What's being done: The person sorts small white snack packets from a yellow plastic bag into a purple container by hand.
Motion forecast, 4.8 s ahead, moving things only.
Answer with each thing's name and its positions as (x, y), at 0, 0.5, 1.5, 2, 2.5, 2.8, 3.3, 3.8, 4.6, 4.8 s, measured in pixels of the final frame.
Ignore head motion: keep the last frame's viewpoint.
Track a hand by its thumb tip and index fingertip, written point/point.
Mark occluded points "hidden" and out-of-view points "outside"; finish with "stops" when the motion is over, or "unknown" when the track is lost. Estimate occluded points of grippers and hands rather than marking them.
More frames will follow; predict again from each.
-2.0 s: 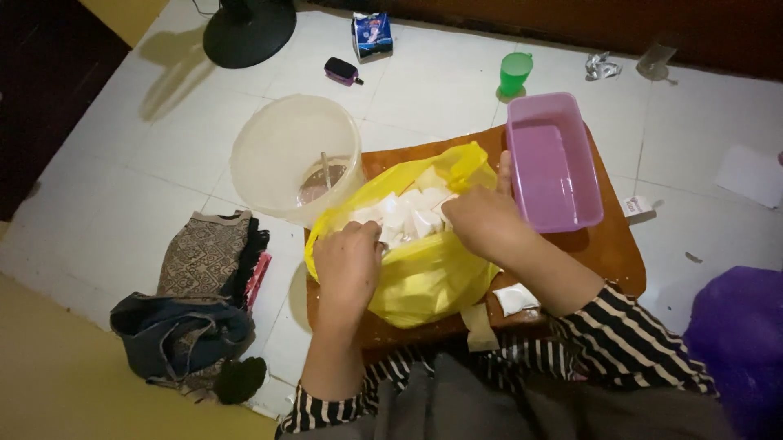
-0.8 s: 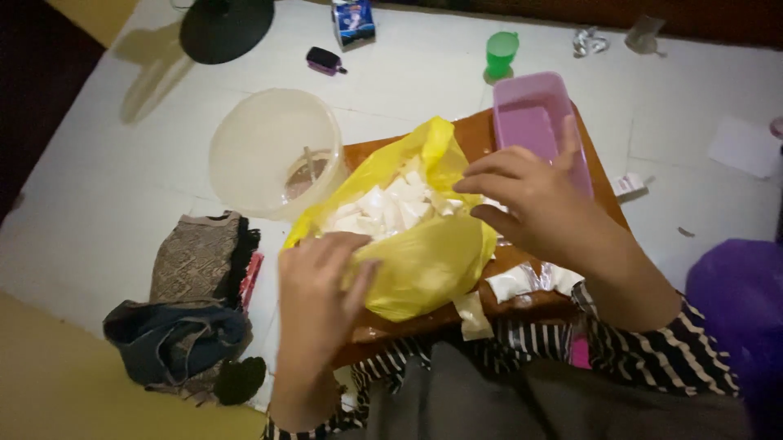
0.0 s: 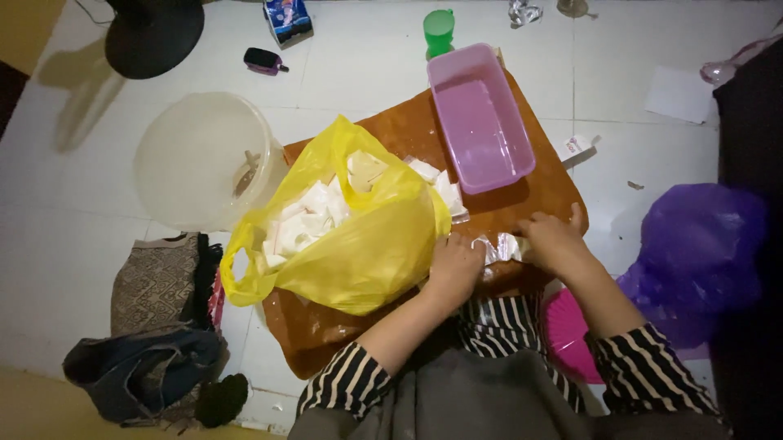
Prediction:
small white packet: (516, 248) (510, 218) hidden hidden hidden hidden hidden hidden hidden hidden
small white packet: (432, 314) (432, 314) (432, 314) (432, 314) (457, 310) (460, 301) (315, 258) hidden hidden hidden
small white packet: (449, 196) (449, 196) (449, 196) (449, 196) (442, 186) (443, 190) (360, 204) hidden hidden hidden
left hand: (474, 253)/(474, 252) (468, 256)/(472, 233) (294, 227)/(273, 211) (452, 297)/(455, 296) (444, 298)/(447, 296) (445, 288)/(447, 290) (319, 265)/(298, 254) (275, 240)/(253, 227) (458, 224)/(462, 215) (453, 192)/(455, 191)
right hand: (526, 261)/(519, 232) (526, 235)/(521, 212) (363, 173)/(350, 152) (452, 203)/(445, 201) (450, 206)/(452, 206) (450, 209)/(450, 203) (439, 174)/(433, 173) (318, 207)/(318, 213) (484, 202)/(482, 194) (486, 185)/(484, 180)

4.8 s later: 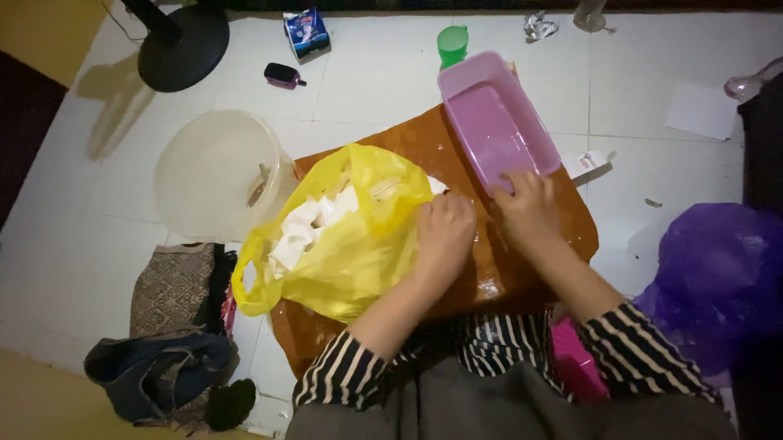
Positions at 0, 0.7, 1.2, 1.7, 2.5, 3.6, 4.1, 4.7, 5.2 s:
yellow plastic bag: (339, 232) (339, 232) (339, 232) (339, 232) (333, 257) (315, 301) (87, 396) (351, 226) (318, 192)
purple rectangular container: (497, 122) (414, 174) stops
small white packet: (437, 186) (463, 189) (487, 193) (252, 230) hidden hidden hidden hidden hidden
small white packet: (461, 220) (469, 222) (502, 212) (322, 198) hidden hidden hidden hidden hidden
left hand: (459, 206)/(461, 205) (437, 194)/(437, 193) (478, 207)/(479, 185) (256, 246)/(242, 227) (274, 299)/(231, 278) (197, 293)/(213, 289) (68, 297)/(154, 269) (120, 177)/(186, 156) (207, 152)/(233, 147)
right hand: (494, 199)/(492, 193) (473, 240)/(472, 231) (514, 234)/(508, 225) (363, 215)/(350, 213) (369, 208)/(383, 142) (444, 159)/(436, 171) unknown

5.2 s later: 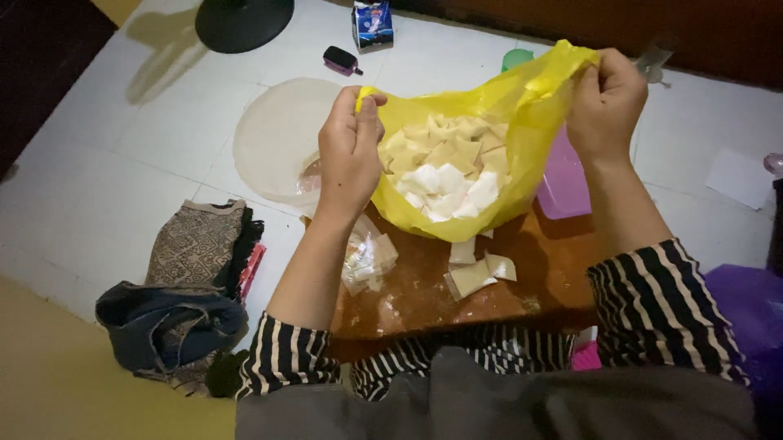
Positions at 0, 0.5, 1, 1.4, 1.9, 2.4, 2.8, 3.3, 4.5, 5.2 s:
small white packet: (470, 280) (470, 280) (470, 280) (470, 280) (487, 275) (485, 254) (448, 150) hidden hidden hidden
small white packet: (500, 266) (500, 266) (500, 266) (503, 253) (507, 255) (555, 207) (475, 139) hidden hidden hidden
small white packet: (462, 251) (462, 251) (462, 251) (462, 251) (462, 251) (462, 251) (462, 251) (462, 251) (477, 242) (441, 264)
small white packet: (487, 233) (487, 233) (487, 233) (487, 233) (487, 233) (487, 233) (487, 233) (487, 233) (498, 224) (563, 220)
left hand: (371, 100)/(385, 102) (365, 132)/(366, 120) (402, 208)/(382, 181) (473, 280)/(471, 259) (475, 283)/(468, 274) (459, 258)/(463, 250) (425, 160)/(426, 148) (452, 253)/(446, 245) (477, 256)/(461, 254) (439, 263)/(425, 258)
right hand: (583, 64)/(573, 72) (603, 99)/(594, 103) (582, 189)/(590, 169) (508, 272)/(505, 250) (513, 267)/(511, 260) (565, 229)/(563, 217) (488, 146)/(481, 139) (559, 207)/(561, 193) (499, 237)/(511, 242) (539, 253)/(549, 245)

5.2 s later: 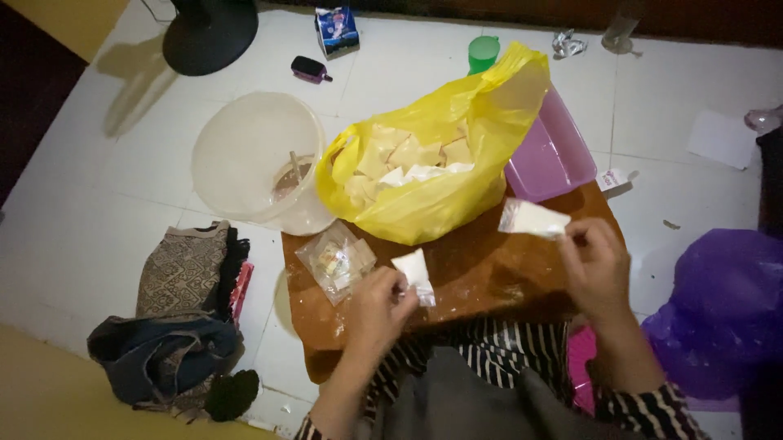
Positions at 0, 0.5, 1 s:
small white packet: (415, 275) (359, 162) hidden
small white packet: (533, 219) (436, 150) hidden
left hand: (416, 271)/(403, 267) (382, 208)/(366, 196) (352, 187)/(297, 137)
right hand: (516, 251)/(526, 243) (469, 194)/(486, 170) (487, 145)/(555, 56)

